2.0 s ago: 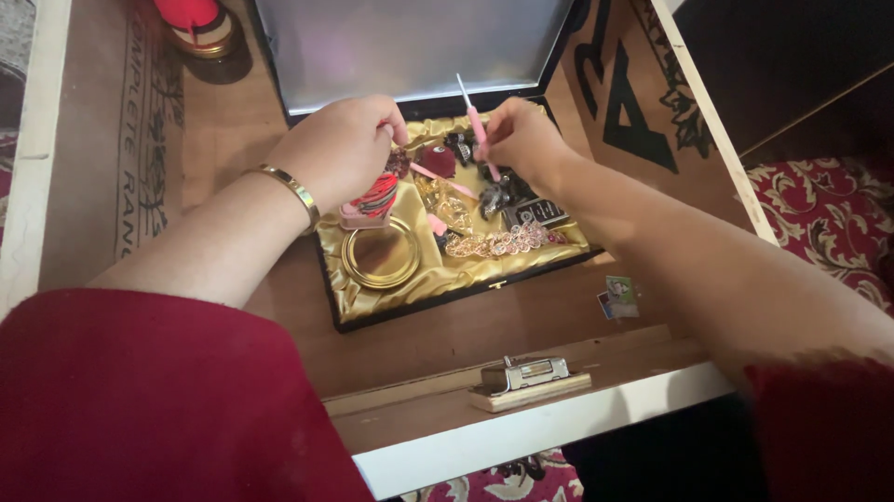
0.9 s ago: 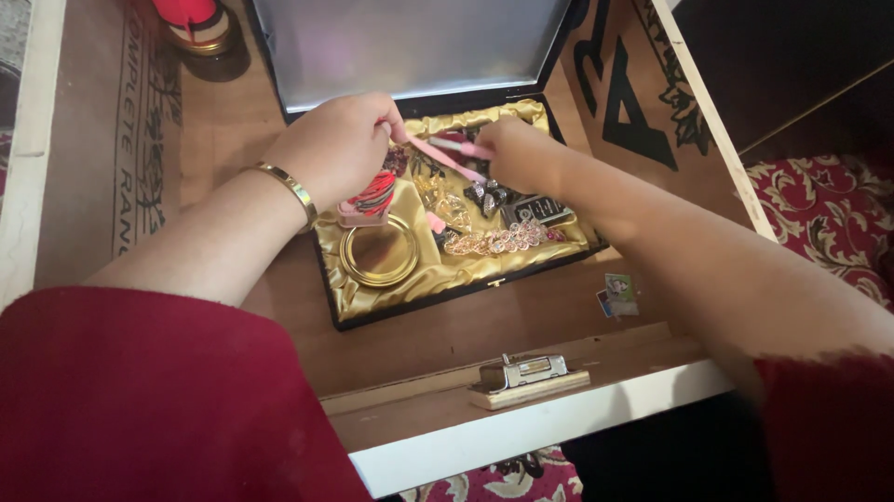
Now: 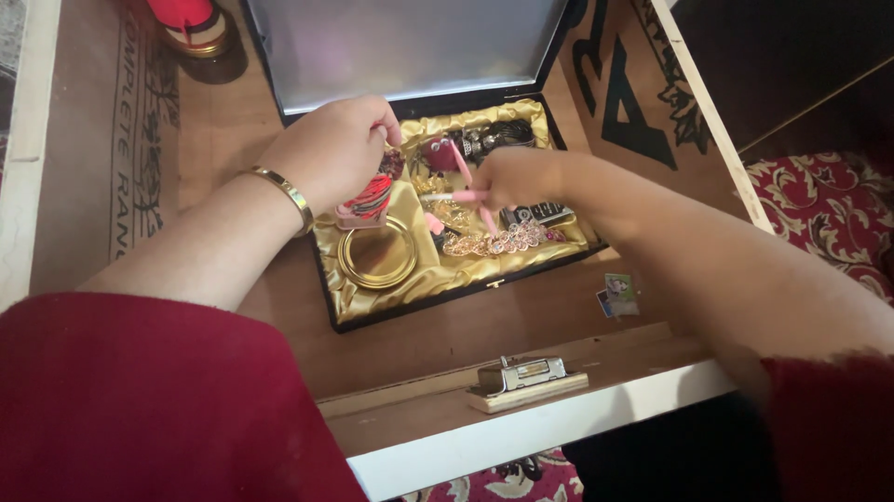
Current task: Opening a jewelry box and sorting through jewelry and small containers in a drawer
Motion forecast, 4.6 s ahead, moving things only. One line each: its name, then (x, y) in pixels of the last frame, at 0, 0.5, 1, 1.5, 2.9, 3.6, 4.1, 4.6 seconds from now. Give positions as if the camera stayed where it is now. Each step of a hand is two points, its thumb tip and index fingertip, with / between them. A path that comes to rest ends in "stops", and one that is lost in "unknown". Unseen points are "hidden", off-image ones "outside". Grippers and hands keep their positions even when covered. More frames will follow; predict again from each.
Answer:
pink tool with white tip: (468, 195) (476, 147) hidden hidden hidden hidden hidden hidden
slim pink stick: (472, 185) (476, 207) stops
bunch of red and dark bracelets: (373, 192) (373, 187) (380, 175) (407, 128) (431, 166) stops
blue and white flat packet: hidden hidden hidden (250, 172) (250, 172) (262, 326) (256, 339) (216, 123)
left hand: (376, 129)/(390, 149) (377, 128)/(392, 150) (386, 114)/(397, 131) (369, 57)/(409, 88) (275, 212)/(279, 208) (263, 315)/(247, 282) (251, 301)/(249, 294) (148, 102)/(157, 105)
right hand: (487, 204)/(479, 213) (487, 179)/(477, 177) (428, 144)/(418, 160) (428, 148)/(418, 140) (455, 190)/(431, 183) (450, 163)/(436, 161) (438, 164)/(430, 162) (449, 159)/(440, 169)

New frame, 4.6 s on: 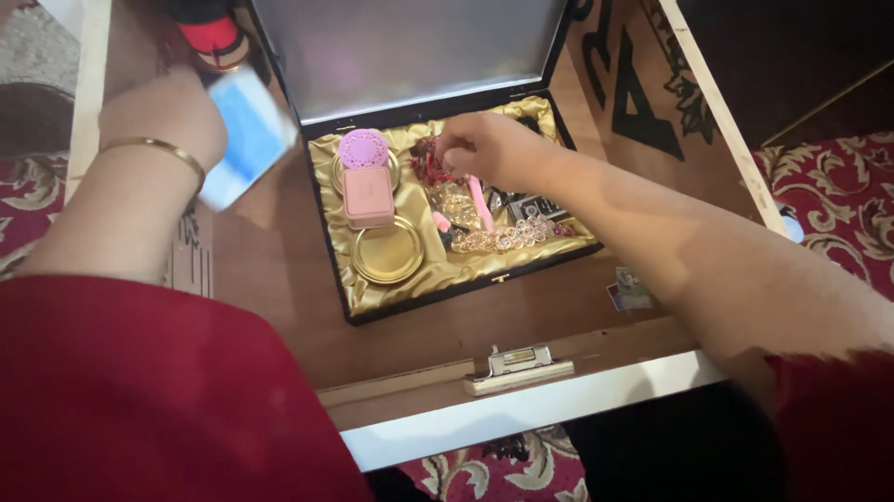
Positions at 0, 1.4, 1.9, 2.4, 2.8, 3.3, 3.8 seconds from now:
blue and white flat packet: (244, 137) (502, 206) (483, 217) stops
small pink square box: (367, 195) (385, 193) (399, 176) (473, 135) (473, 152) (458, 167) (446, 172)
round purple container: (362, 149) (362, 149) (369, 152) (374, 155) (381, 166) (389, 182) (398, 188)
left hand: (191, 123)/(199, 125) (387, 223)/(386, 162) (405, 209)/(392, 156) (396, 183)/(388, 120) (382, 205)/(382, 153) (383, 209)/(396, 157) (405, 220)/(400, 167)
right hand: (451, 155)/(444, 166) (529, 190)/(525, 185) (468, 164)/(480, 174) (487, 136)/(495, 121) (472, 148)/(501, 150) (472, 185)/(474, 165) (467, 183)/(464, 178)

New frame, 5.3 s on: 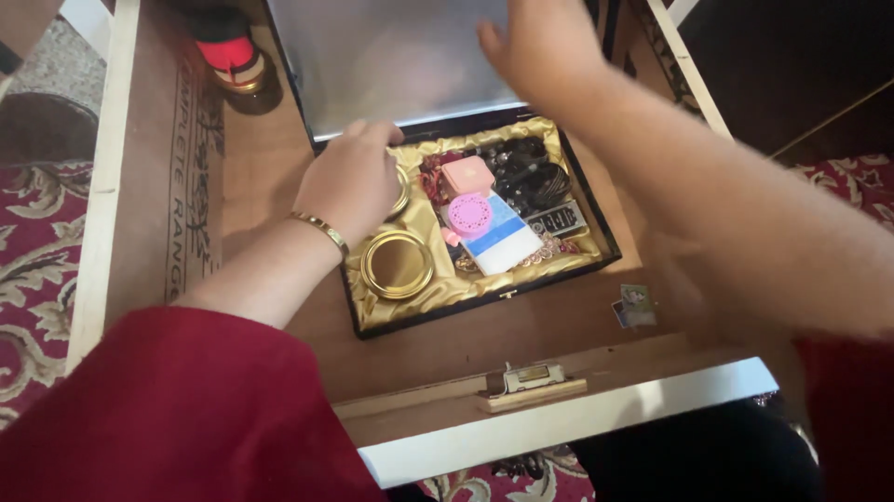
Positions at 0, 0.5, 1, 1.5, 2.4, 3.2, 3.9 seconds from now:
black floral jewelry box: (461, 216) (457, 215) (452, 214) (466, 208) (453, 165) stops
left hand: (384, 157)/(399, 145) (287, 87)/(308, 71) outside (358, 151)/(332, 150) (397, 245)/(389, 173) (404, 278)/(403, 181) (396, 288)/(434, 193)

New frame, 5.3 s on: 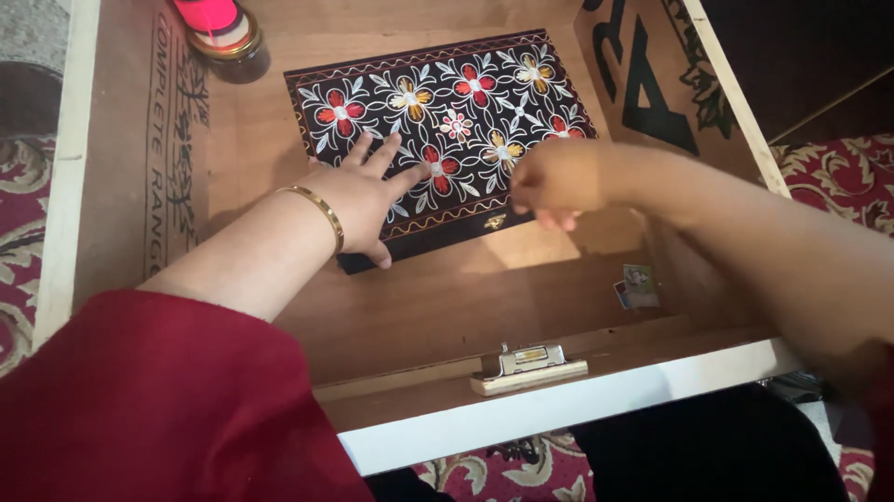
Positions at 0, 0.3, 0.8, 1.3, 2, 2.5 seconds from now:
black floral jewelry box: (453, 138) (456, 138) (454, 141) (456, 140) (498, 77) (502, 65)
left hand: (387, 269)/(424, 170) (388, 268)/(428, 168) (359, 141)/(354, 97) (322, 94)/(307, 61) (335, 114)/(317, 76) (341, 131)/(326, 88)
right hand: (519, 200)/(519, 214) (533, 255)/(509, 256) (480, 244)/(444, 235) (391, 238)/(331, 222) (440, 174)/(377, 120) (506, 158)/(460, 82)

